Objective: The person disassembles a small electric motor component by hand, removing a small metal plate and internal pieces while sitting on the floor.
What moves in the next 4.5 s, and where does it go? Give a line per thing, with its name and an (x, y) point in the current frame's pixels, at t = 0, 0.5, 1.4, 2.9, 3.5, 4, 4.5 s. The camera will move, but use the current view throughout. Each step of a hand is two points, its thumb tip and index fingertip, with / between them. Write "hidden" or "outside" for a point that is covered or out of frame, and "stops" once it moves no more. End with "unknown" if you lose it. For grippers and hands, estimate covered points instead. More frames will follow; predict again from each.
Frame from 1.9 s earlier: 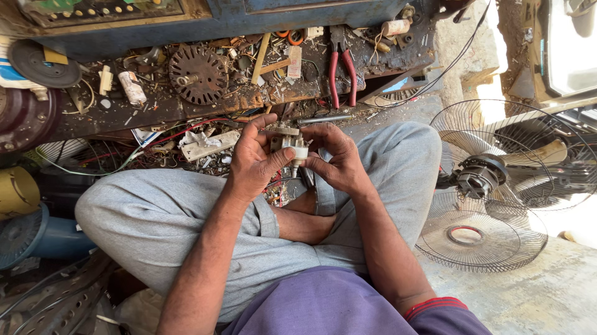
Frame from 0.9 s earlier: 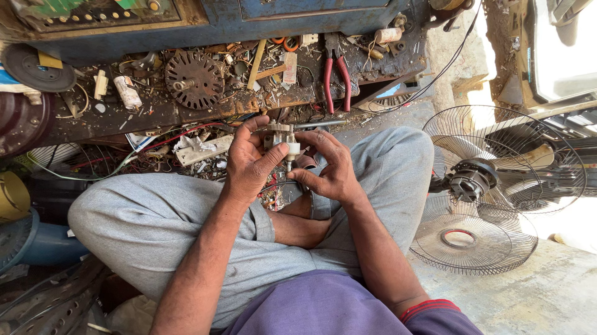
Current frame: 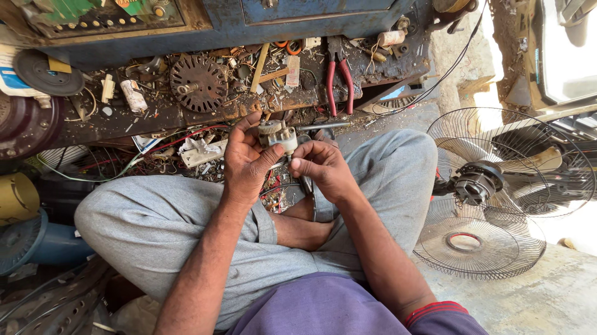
left hand: (281, 150)/(259, 115) (279, 148)/(259, 114) (279, 148)/(258, 113) (299, 159)/(276, 128) (299, 159)/(274, 133) (299, 159)/(272, 135) (298, 158)/(271, 128)
right hand: (293, 164)/(294, 160) (294, 160)/(288, 161) (296, 157)/(284, 163) (293, 160)/(301, 155) (298, 157)/(298, 150) (295, 158)/(295, 145) (298, 154)/(300, 145)

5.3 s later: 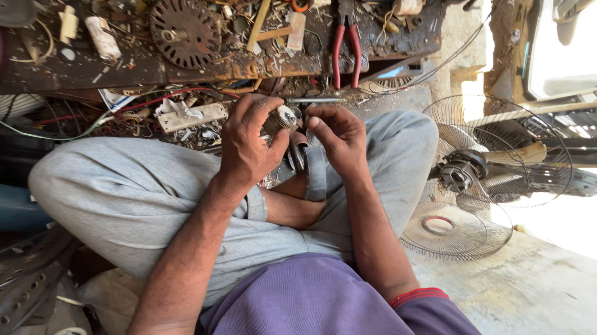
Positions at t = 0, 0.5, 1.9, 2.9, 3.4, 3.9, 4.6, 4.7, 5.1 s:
small white gearbox with gear and shaft: (283, 120) (290, 121) (281, 108) (282, 106) (282, 104) (290, 98) (354, 84) (343, 92) (361, 95)
left hand: (283, 128)/(277, 103) (287, 135)/(287, 106) (279, 119)/(261, 81) (278, 120)/(260, 76) (277, 120)/(260, 76) (274, 119)/(255, 75) (252, 103)/(235, 81) (252, 105)/(235, 81) (245, 112)/(231, 89)
right hand: (310, 123)/(311, 113) (302, 130)/(303, 126) (296, 134)/(290, 135) (298, 134)/(296, 131) (304, 130)/(293, 135) (311, 122)/(303, 128) (342, 118)/(329, 125) (340, 115)/(328, 125) (367, 115)/(352, 118)

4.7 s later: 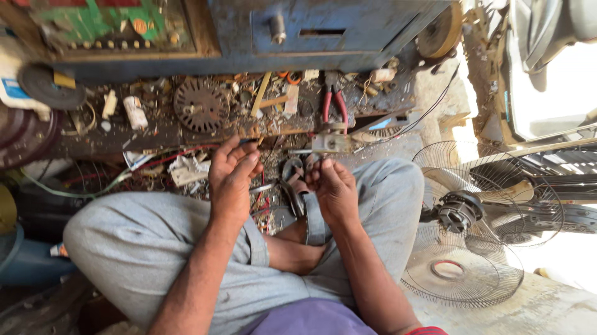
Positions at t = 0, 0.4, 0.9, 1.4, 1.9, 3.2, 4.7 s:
small white gearbox with gear and shaft: (332, 140) (349, 141) (375, 148) (369, 144) (331, 148) (309, 153) (314, 146)
left hand: (254, 156)/(239, 136) (248, 162)/(235, 142) (244, 160)/(231, 140) (246, 162)/(234, 142) (249, 162)/(236, 144) (288, 185)/(273, 156) (269, 210)/(272, 190)
right hand: (331, 160)/(321, 169) (355, 158)/(343, 162) (362, 163)/(349, 165) (355, 171)/(344, 172) (324, 169)/(316, 171) (314, 171)/(307, 179) (320, 166)/(318, 166)

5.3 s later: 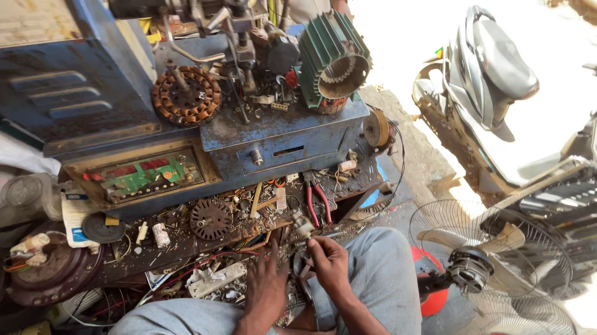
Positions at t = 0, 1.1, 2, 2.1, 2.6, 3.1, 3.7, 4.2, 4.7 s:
small white gearbox with gear and shaft: (302, 226) (280, 254) (285, 251) (286, 251) (290, 237) (282, 251) (277, 264) stops
left hand: (285, 279)/(288, 246) (283, 273)/(275, 239) (289, 258)/(277, 243) (291, 258)/(281, 243) (294, 272)/(279, 260) (240, 250)/(253, 247) (247, 243)/(266, 250) (251, 248)/(272, 253) (253, 250)/(272, 252)
right hand: (310, 243)/(306, 243) (290, 260)/(289, 254) (298, 249)/(300, 259) (301, 243)/(302, 257) (308, 230)/(309, 245) (295, 242)/(298, 256) (293, 249)/(296, 262) stops

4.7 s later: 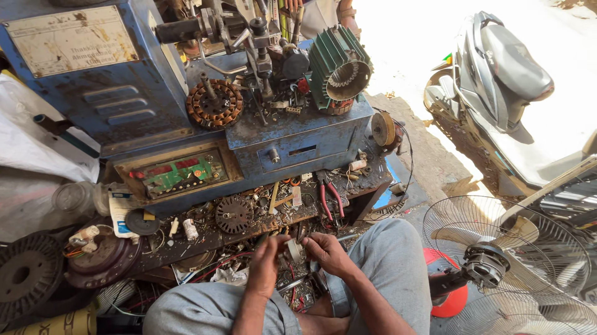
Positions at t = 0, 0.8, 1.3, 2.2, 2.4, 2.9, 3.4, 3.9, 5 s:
small white gearbox with gear and shaft: (293, 250) (298, 248) (297, 245) (294, 247) (297, 252) (296, 250) (296, 242) (300, 246) (302, 242)
left hand: (271, 238)/(288, 242) (258, 233)/(272, 240) (241, 235)/(263, 243) (280, 236)/(291, 238) (241, 246)/(260, 241) (253, 241)/(274, 233) (276, 233)/(285, 228) (285, 232)/(298, 236) (270, 234)/(281, 239)

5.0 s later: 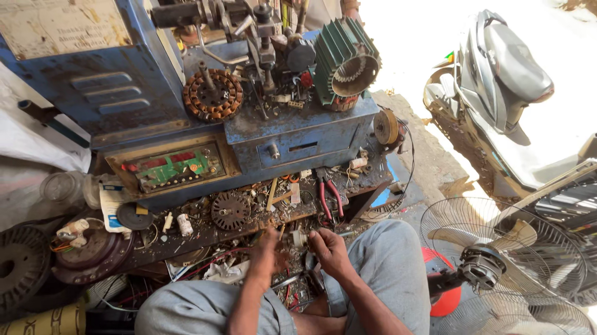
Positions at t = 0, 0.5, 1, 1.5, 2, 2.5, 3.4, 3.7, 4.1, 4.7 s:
left hand: (265, 230)/(277, 235) (267, 229)/(275, 234) (283, 236)/(282, 230) (281, 236)/(278, 225) (280, 235)/(277, 225) (282, 241)/(277, 222) (276, 231)/(272, 226) (280, 237)/(273, 221) (276, 234)/(275, 223) (286, 249)/(285, 226)

